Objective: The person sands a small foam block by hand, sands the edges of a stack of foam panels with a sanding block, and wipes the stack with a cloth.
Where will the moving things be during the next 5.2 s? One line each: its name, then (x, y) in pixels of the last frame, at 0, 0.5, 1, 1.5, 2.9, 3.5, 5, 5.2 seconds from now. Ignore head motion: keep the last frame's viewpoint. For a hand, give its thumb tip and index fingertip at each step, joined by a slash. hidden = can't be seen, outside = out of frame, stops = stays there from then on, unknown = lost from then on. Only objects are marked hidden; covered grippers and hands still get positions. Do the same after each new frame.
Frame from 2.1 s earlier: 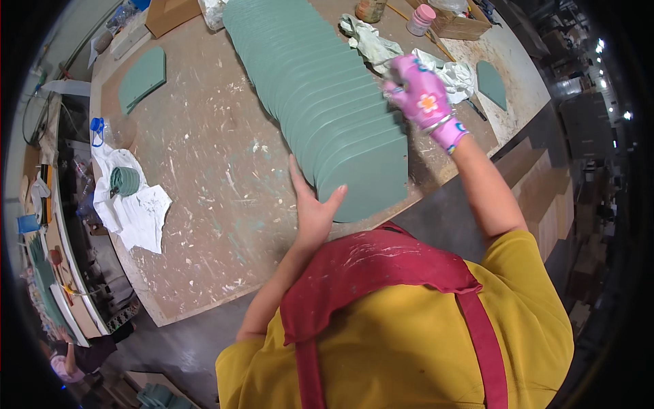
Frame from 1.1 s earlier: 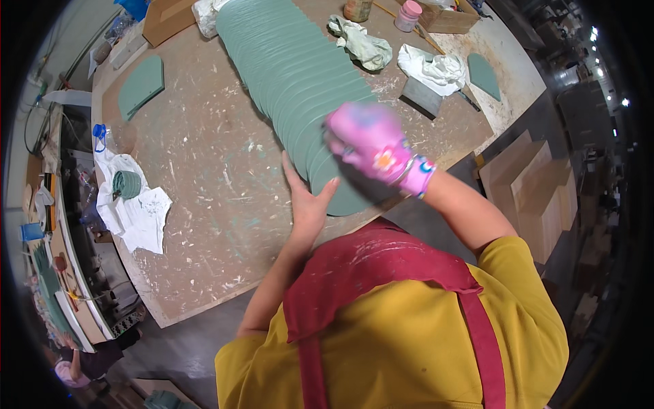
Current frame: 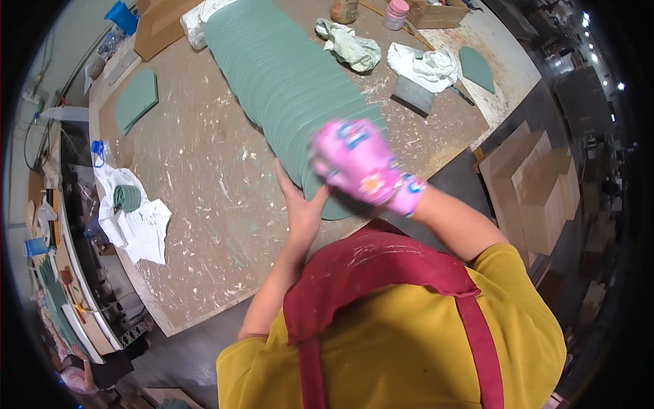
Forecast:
small grey sanding sponge: (316, 156) (346, 98) (379, 96) (359, 80) (337, 48) (348, 37) (146, 220) (146, 220)
crumpled greenish-white wiping cloth: (350, 47) (350, 47) (350, 47) (350, 47) (350, 47) (350, 47) (350, 47) (334, 40)
left hand: (330, 181)/(278, 156) (328, 184)/(278, 158) (328, 188)/(277, 161) (328, 188)/(277, 162) (327, 194)/(277, 165) (329, 191)/(276, 162) (322, 194)/(272, 175) (314, 193)/(263, 187)
right hand: (319, 165)/(318, 144) (346, 102)/(351, 88) (384, 95)/(381, 75) (366, 88)/(355, 66) (350, 56)/(337, 36) (346, 37)/(343, 21) (364, 41)/(372, 20) (333, 58)/(337, 40)

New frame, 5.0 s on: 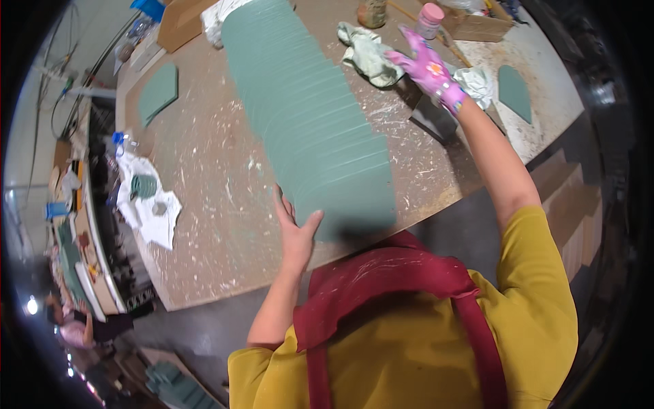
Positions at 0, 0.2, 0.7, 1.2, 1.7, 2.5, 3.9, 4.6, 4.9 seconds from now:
crumpled greenish-white wiping cloth: (370, 55) (357, 46) (294, 196) (373, 110) (419, 110) (271, 145) (386, 103) (342, 89) (309, 93)
left hand: (322, 212)/(277, 184) (314, 210)/(265, 197) (383, 216)/(390, 192) (380, 213)/(396, 191) (380, 211)/(395, 190) (377, 214)/(393, 191) (384, 205)/(401, 180) stops
right hand: (388, 51)/(402, 27) (358, 65)/(365, 45) (309, 220)/(283, 224) (413, 138)/(384, 110) (444, 124)/(427, 101) (315, 177)/(281, 170) (401, 109)/(389, 90) (356, 90)/(336, 69) (339, 113)/(311, 102)

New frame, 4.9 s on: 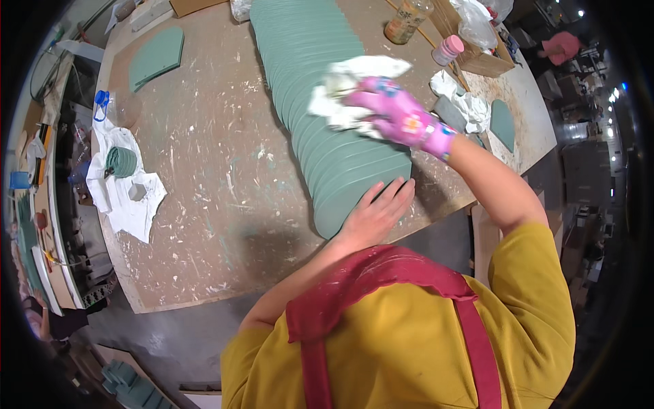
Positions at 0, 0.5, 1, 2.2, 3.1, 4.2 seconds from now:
crumpled greenish-white wiping cloth: (345, 92) (297, 119) (394, 86) (324, 83) (330, 86) (361, 79)
left hand: (389, 209)/(407, 188) (391, 209)/(407, 189) (396, 195)/(410, 155) (386, 186)/(373, 126) (310, 137)/(285, 125) (316, 138)/(289, 128)
right hand: (369, 117)/(346, 101) (316, 165)/(295, 156) (401, 77)/(395, 63) (337, 105)/(310, 90) (340, 94)/(328, 74) (371, 78)/(361, 64)

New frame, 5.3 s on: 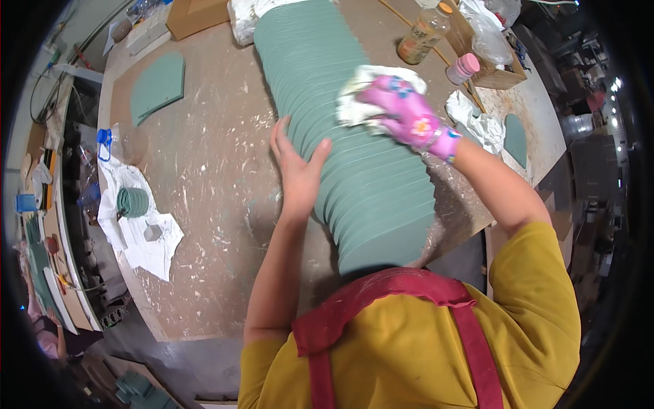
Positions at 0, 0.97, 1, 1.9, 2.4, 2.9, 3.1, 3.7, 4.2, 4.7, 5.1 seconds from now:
crumpled greenish-white wiping cloth: (366, 95) (300, 108) (309, 103) (377, 77) (386, 77) (348, 69) (401, 71) (394, 69) (404, 70) (363, 53) (305, 62)
left hand: (327, 144)/(284, 119) (326, 142)/(293, 117) (327, 143)/(297, 117) (327, 142)/(283, 123) (328, 143)/(286, 120) (319, 146)/(279, 124) (316, 135)/(275, 116) (315, 110)/(276, 97) (321, 117)/(276, 100) stops
right hand: (379, 114)/(359, 91) (319, 121)/(298, 102) (316, 125)/(296, 109) (383, 67)/(371, 54) (392, 70)/(379, 53) (353, 79)/(337, 62) (402, 59)/(393, 50) (399, 60)/(388, 49) (403, 68)/(393, 56) (369, 53)/(361, 37) (312, 74)/(293, 57)

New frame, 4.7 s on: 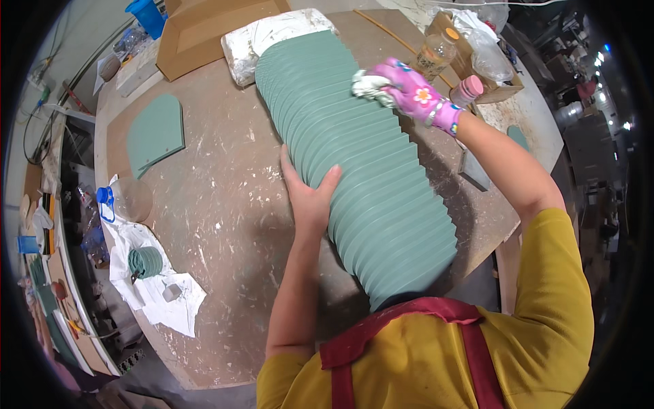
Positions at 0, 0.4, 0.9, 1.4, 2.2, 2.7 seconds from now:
crumpled greenish-white wiping cloth: (374, 89) (317, 105) (291, 88) (407, 75) (370, 70) (369, 75)
left hand: (336, 165)/(289, 145) (337, 166)/(290, 144) (301, 134)/(265, 119) (315, 127)/(277, 113) (205, 289)/(203, 287) (172, 289)/(159, 282)
right hand: (381, 88)/(371, 71) (325, 118)/(304, 100) (317, 104)/(311, 92) (402, 52)/(399, 48) (361, 79)/(354, 77) (357, 85)/(358, 83)

